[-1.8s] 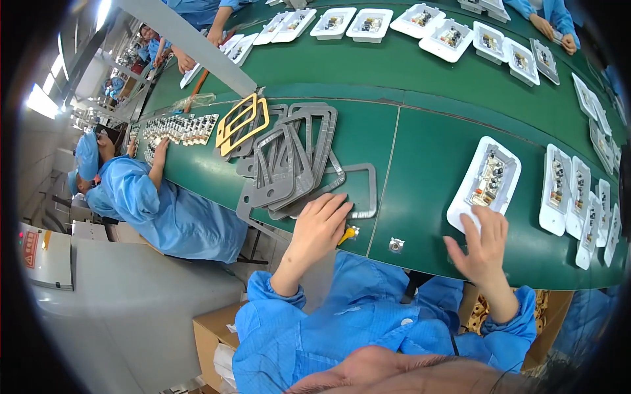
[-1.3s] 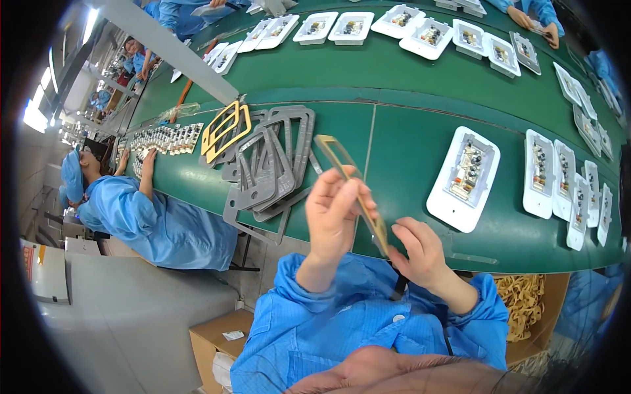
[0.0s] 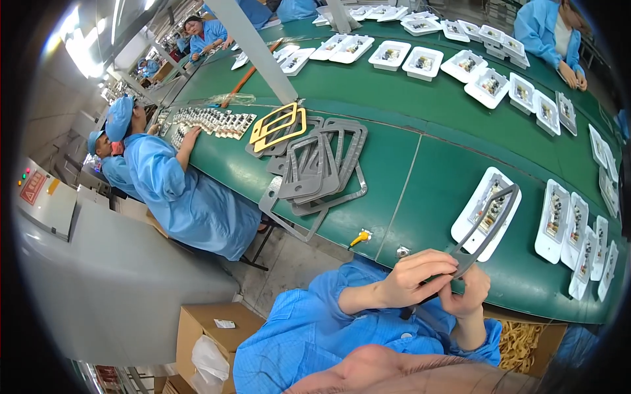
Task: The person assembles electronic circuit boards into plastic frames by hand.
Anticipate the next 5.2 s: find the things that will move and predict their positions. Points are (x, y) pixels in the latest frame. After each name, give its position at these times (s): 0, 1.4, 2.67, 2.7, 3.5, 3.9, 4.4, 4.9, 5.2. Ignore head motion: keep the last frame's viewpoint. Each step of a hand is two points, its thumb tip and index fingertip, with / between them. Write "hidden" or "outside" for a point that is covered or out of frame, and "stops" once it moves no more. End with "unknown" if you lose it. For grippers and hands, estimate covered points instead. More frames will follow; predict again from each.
gray foam gasket frame: (483, 231) (467, 248) (474, 226) (474, 226) (478, 228) stops
left hand: (444, 278)/(451, 267) (397, 206)/(437, 235) (452, 286)/(467, 256) (452, 286)/(467, 257) (464, 282)/(476, 253) (465, 285)/(477, 254) (464, 287)/(474, 259) (459, 282)/(470, 259) (457, 281)/(468, 259)
right hand: (446, 275)/(454, 263) (524, 356)/(527, 359) (509, 197)/(505, 202) (509, 197)/(505, 202) (505, 196)/(505, 202) (504, 197)/(504, 203) (502, 203)/(504, 209) stops

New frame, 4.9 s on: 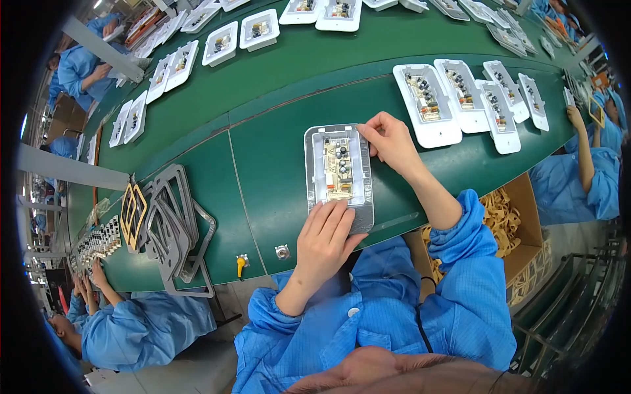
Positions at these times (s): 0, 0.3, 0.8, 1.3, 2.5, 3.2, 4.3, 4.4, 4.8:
white plastic housing with circuit board: (338, 174) (338, 174) (336, 178) (410, 49) hidden hidden hidden hidden hidden
gray foam gasket frame: (339, 178) (338, 178) (337, 180) (411, 53) hidden hidden hidden hidden hidden
white plastic housing with circuit board: (302, 10) (302, 10) (302, 10) (302, 10) (316, 50) (286, 150) (313, 139) stops
white plastic housing with circuit board: (338, 13) (338, 13) (338, 13) (338, 13) (349, 30) (327, 117) (358, 109) stops
gray foam gasket frame: hidden hidden hidden hidden (168, 238) (144, 222) (285, 199) (289, 199) (332, 209)
left hand: (360, 235)/(350, 211) (359, 234)/(350, 211) (306, 192)/(305, 167) (278, 234)/(273, 215) (202, 276)/(179, 265) (181, 246)/(154, 232) (294, 266)/(293, 261) (299, 267)/(298, 266) (331, 268)/(319, 241)
right hand: (359, 127)/(365, 131) (356, 126)/(363, 131) (351, 127)/(352, 127) (452, 30)/(446, 32) (368, 47)/(353, 43) (369, 166)/(341, 139) (304, 272)/(302, 258) (306, 273)/(304, 261) (334, 262)/(332, 258)

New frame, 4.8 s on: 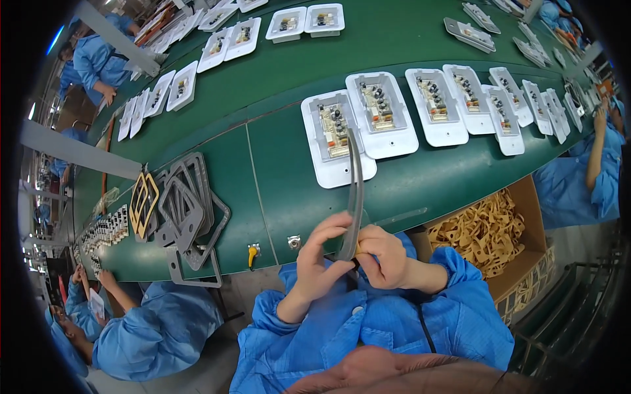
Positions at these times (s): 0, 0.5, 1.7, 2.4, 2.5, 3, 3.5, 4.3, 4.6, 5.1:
white plastic housing with circuit board: (336, 137) (336, 137) (326, 149) (317, 175) (318, 177) (310, 180) stops
gray foam gasket frame: (355, 202) (356, 226) (285, 178) (294, 179) (290, 181) (288, 185) (299, 181) (308, 180) stops
left hand: (350, 260)/(340, 233) (284, 211)/(319, 216) (317, 241)/(286, 208) (327, 236)/(307, 207) (324, 239)/(304, 209) (319, 241)/(300, 211) (328, 236)/(312, 207) (337, 231)/(319, 201) (340, 229)/(322, 200) (343, 233)/(332, 208)
right hand: (356, 253)/(355, 249) (503, 234)/(506, 229) (346, 208)/(330, 186) (327, 134)/(333, 136) (331, 146)/(333, 146) (329, 137)/(334, 135) (310, 127)/(315, 130) (313, 125)/(321, 129) (313, 128)/(322, 130) (322, 133)/(332, 133)

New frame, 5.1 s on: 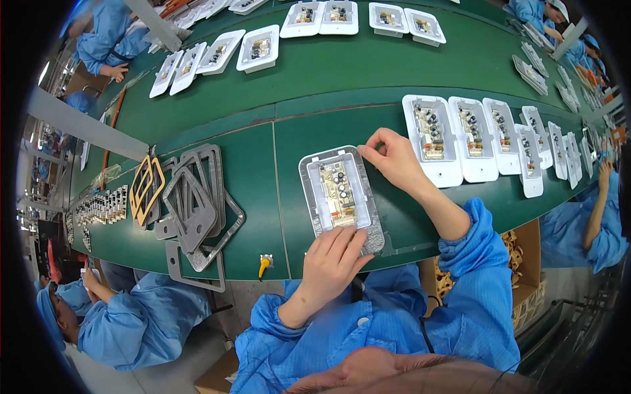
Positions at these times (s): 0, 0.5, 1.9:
white plastic housing with circuit board: (340, 197) (340, 197) (425, 112)
gray foam gasket frame: (341, 201) (339, 203) (424, 115)
left hand: (365, 257)/(361, 232) (362, 259)/(355, 239) (273, 239)/(260, 212)
right hand: (360, 149)/(370, 150) (372, 232)/(382, 236) (462, 98)/(462, 85)

